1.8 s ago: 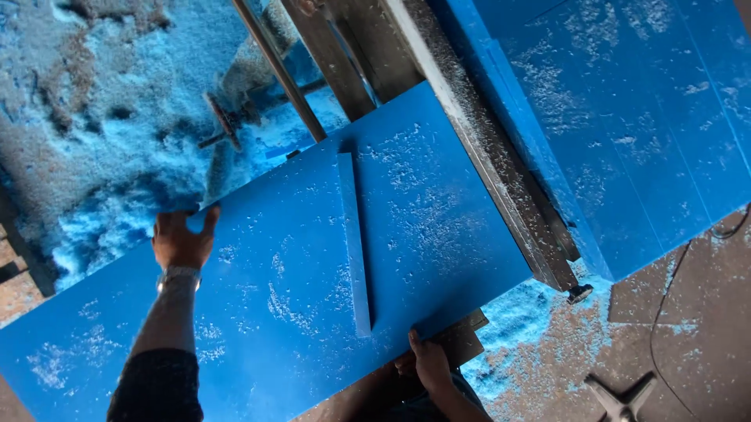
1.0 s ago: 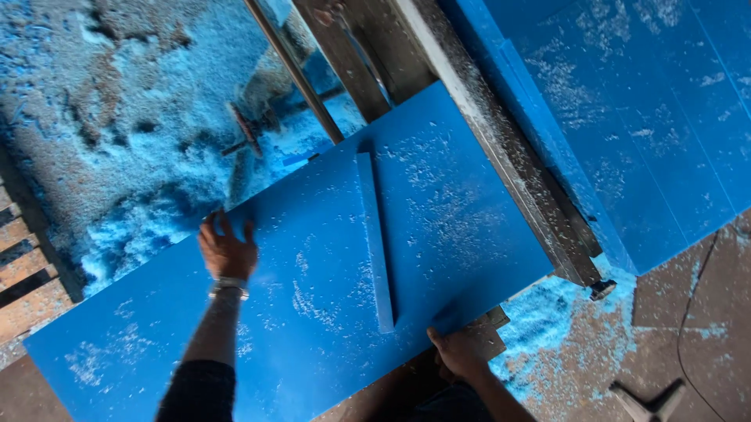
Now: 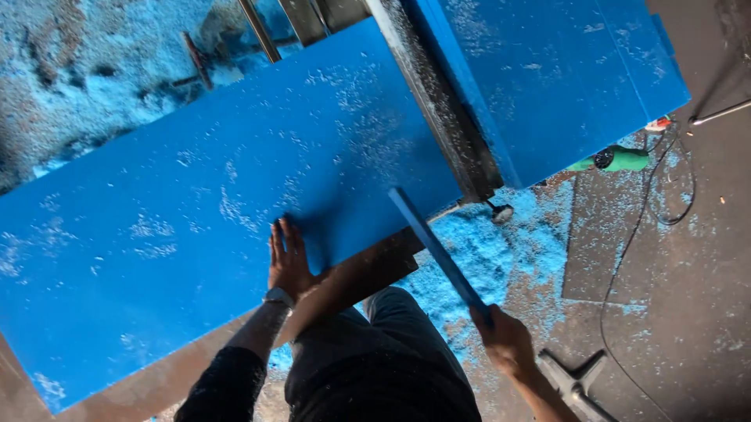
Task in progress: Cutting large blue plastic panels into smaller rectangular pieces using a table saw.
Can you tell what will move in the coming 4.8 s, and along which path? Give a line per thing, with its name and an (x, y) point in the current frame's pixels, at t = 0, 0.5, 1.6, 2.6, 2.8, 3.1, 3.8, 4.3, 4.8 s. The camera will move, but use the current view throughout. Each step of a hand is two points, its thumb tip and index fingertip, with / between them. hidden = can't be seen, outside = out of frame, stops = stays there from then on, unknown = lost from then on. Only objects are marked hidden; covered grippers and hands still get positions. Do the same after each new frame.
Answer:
large blue plastic panel: (223, 211) (213, 184) (209, 185) (203, 185) (199, 185) (193, 181) (173, 154) (146, 115) (108, 73)
thin blue push stick: (441, 256) (489, 255) (483, 253) (476, 245) (475, 242) (470, 236) (457, 210) (435, 175) (399, 123)
rusty brown sliding saw table: (188, 363) (188, 363) (151, 338) (145, 344) (144, 343) (140, 342) (130, 311) (86, 269) (36, 207)
left hand: (334, 264)/(293, 226) (326, 246)/(283, 210) (318, 245)/(280, 203) (313, 244)/(271, 199) (308, 241)/(269, 197) (305, 238)/(264, 193) (294, 218)/(250, 169) (274, 187)/(229, 136) (242, 149)/(194, 94)
right hand: (474, 315)/(484, 328) (515, 307)/(530, 321) (505, 308)/(520, 322) (500, 300)/(514, 311) (498, 296)/(514, 309) (495, 290)/(510, 303) (483, 265)/(498, 281) (461, 231)/(476, 248) (425, 178)/(443, 187)

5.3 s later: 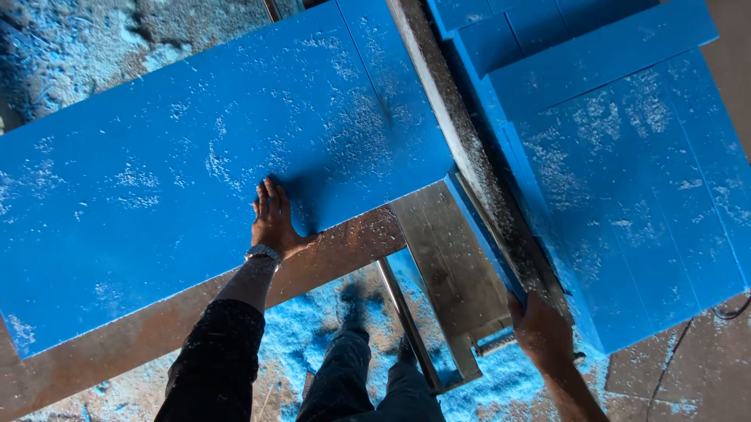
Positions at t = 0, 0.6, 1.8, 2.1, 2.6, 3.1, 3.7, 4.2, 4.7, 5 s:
large blue plastic panel: (205, 170) (203, 151) (157, 123) (157, 104) (140, 86) (149, 86) (181, 60) (180, 70) (163, 72) (152, 113)
thin blue push stick: (486, 240) (480, 222) (439, 105) (315, 105) (252, 43) stops
cut blue plastic strip: hidden hidden outside outside outside outside (570, 56) (582, 77) (574, 65) (617, 84)
rusty brown sliding saw table: (141, 334) (132, 313) (111, 275) (124, 241) (309, 177) (309, 177) (309, 177) (309, 177) (309, 177) (112, 246)
left hand: (318, 233)/(278, 186) (315, 220)/(275, 168) (294, 195)/(258, 141) (281, 158)/(251, 118) (261, 130)/(243, 57) (267, 126)/(247, 52) (257, 138)/(227, 106) (259, 142)/(225, 115) (253, 139)/(218, 113) (278, 156)/(245, 131)
right hand: (513, 301)/(530, 310) (507, 281)/(527, 288) (461, 173)/(477, 191) (337, 178)/(361, 177) (340, 4)/outside outside (568, 2)/(610, 24) (579, 39)/(614, 56) (554, 36)/(585, 27) (559, 75)/(578, 60)

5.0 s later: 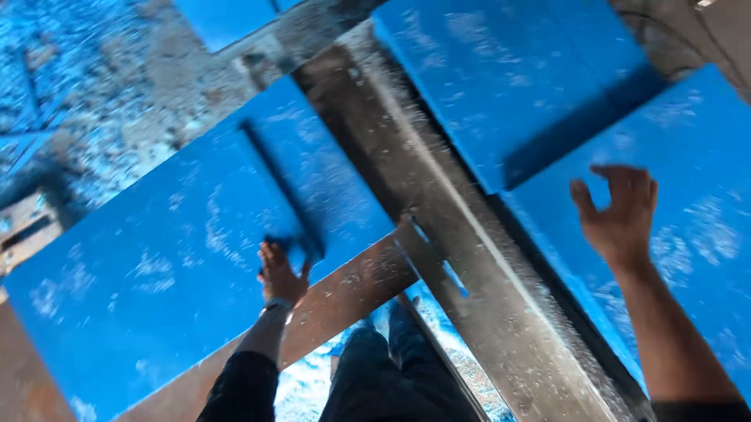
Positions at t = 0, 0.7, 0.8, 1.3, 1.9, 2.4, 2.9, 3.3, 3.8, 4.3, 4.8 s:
large blue plastic panel: (194, 252) (231, 288) (238, 298) (288, 359) outside outside outside outside outside outside outside
rusty brown sliding saw table: (176, 404) outside outside outside outside outside outside stops
left hand: (309, 262)/(275, 245) (358, 304)/(328, 283) (368, 312)/(338, 291) (420, 371)/(389, 348) outside outside outside outside (334, 400)/(308, 385) (354, 400)/(329, 387) (366, 399)/(342, 389)
right hand: (576, 186)/(594, 171) (437, 414)/(443, 403) (448, 414)/(455, 404) outside (509, 321)/(522, 296) outside outside outside outside outside outside

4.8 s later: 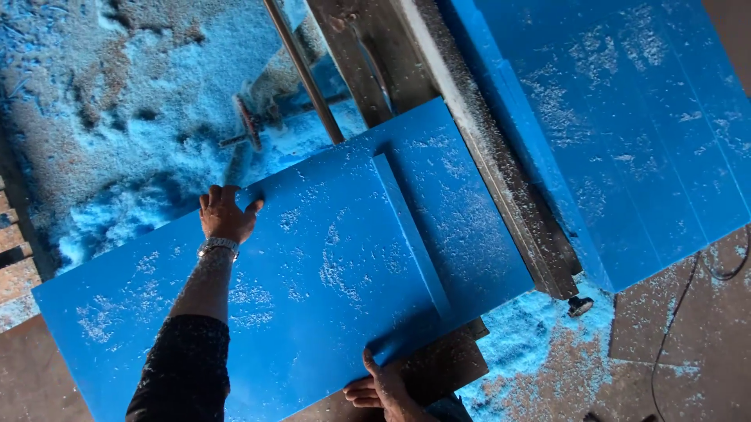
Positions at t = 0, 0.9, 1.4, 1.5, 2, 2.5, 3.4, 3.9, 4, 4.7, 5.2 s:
large blue plastic panel: (287, 281) (307, 279) (313, 261) (309, 251) (345, 239) (365, 209) (282, 216) (278, 212) stops
thin blue push stick: (412, 236) (412, 236) (412, 236) (412, 236) (412, 236) (456, 183) (561, 300) (559, 292) (560, 291) (548, 297) (542, 293)
rusty brown sliding saw table: (35, 381) (35, 381) (35, 381) (35, 381) (35, 381) (35, 381) (35, 381) (35, 381) (190, 406) (173, 401) (171, 406)
left hand: (260, 203)/(234, 191) (323, 253)/(296, 227) (232, 362)/(190, 366) (207, 361)/(167, 373) (198, 362)/(171, 373) (394, 313)/(376, 275) (368, 280)/(333, 242) (366, 279)/(332, 242) (366, 280)/(333, 243) (357, 282)/(330, 242) (354, 281)/(324, 243)
right hand: (370, 350)/(351, 387) (422, 335)/(427, 352) (484, 271)/(492, 277) (481, 269)/(489, 268) (491, 266)/(488, 277) (475, 232)/(493, 218) (569, 353)/(580, 364) (571, 345)/(589, 358) (575, 349)/(594, 362) (564, 353)/(581, 365) (561, 350)/(576, 359)

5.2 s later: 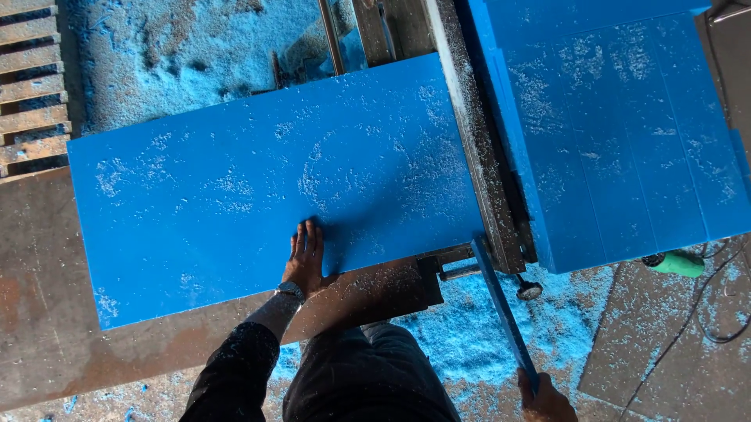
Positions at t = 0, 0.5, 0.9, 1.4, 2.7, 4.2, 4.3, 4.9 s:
large blue plastic panel: (279, 191) (277, 186) (268, 173) (265, 164) (224, 65) outside outside outside
thin blue push stick: (506, 313) (505, 305) (503, 292) (497, 279) (449, 163) (409, 28) (403, 9) outside
rusty brown sliding saw table: (147, 348) (147, 344) (143, 337) (135, 329) (97, 222) (82, 137) (75, 126) (265, 85)
left hand: (338, 272)/(318, 229) (338, 268)/(316, 225) (334, 258)/(311, 216) (331, 249)/(307, 207) (300, 162)/(274, 117) (269, 93)/(246, 48) (260, 86)/(236, 39) (248, 30)/outside
right hand: (519, 378)/(533, 391) (519, 370)/(535, 388) (516, 356)/(529, 376) (513, 345)/(527, 364) (474, 238)/(489, 254) (429, 95)/(446, 119) (424, 74)/(442, 100) (269, 13)/(290, 3)

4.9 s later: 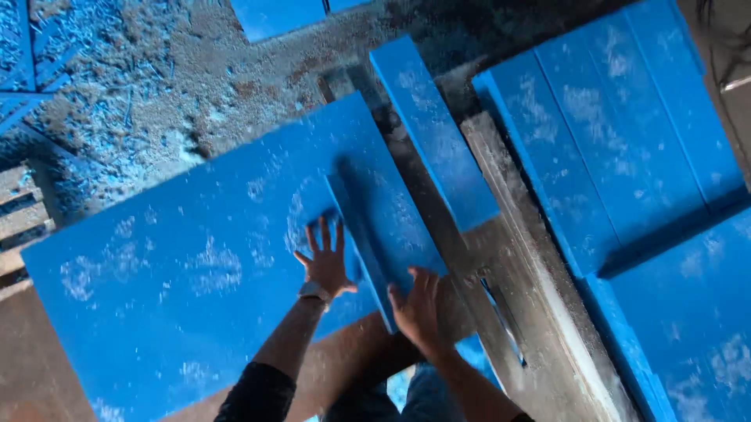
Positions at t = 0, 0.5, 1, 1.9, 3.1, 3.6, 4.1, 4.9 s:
large blue plastic panel: (235, 264) (221, 246) (231, 242) (281, 242) (268, 276) (268, 276) (277, 270) (301, 337)
thin blue push stick: (361, 253) (359, 229) stops
cut blue plastic strip: (434, 134) (421, 125) (484, 96) (693, 190) hidden hidden hidden hidden
rusty brown sliding saw table: (317, 375) (317, 375) (317, 375) (317, 375) (317, 375) (317, 375) outside outside
left hand: (355, 289)/(339, 226) (355, 281)/(333, 214) (351, 273)/(331, 210) (343, 277)/(323, 210) (318, 273)/(351, 262) (303, 227)/(293, 214) (282, 165)/(260, 143) (294, 231)/(275, 200)
right hand: (389, 288)/(409, 270) (406, 143)/(425, 91) (461, 91)/(518, 34) (641, 175)/(653, 158) (322, 369)/(312, 328) (363, 323)/(364, 361) (385, 323)/(377, 340) (393, 371)/(378, 391)

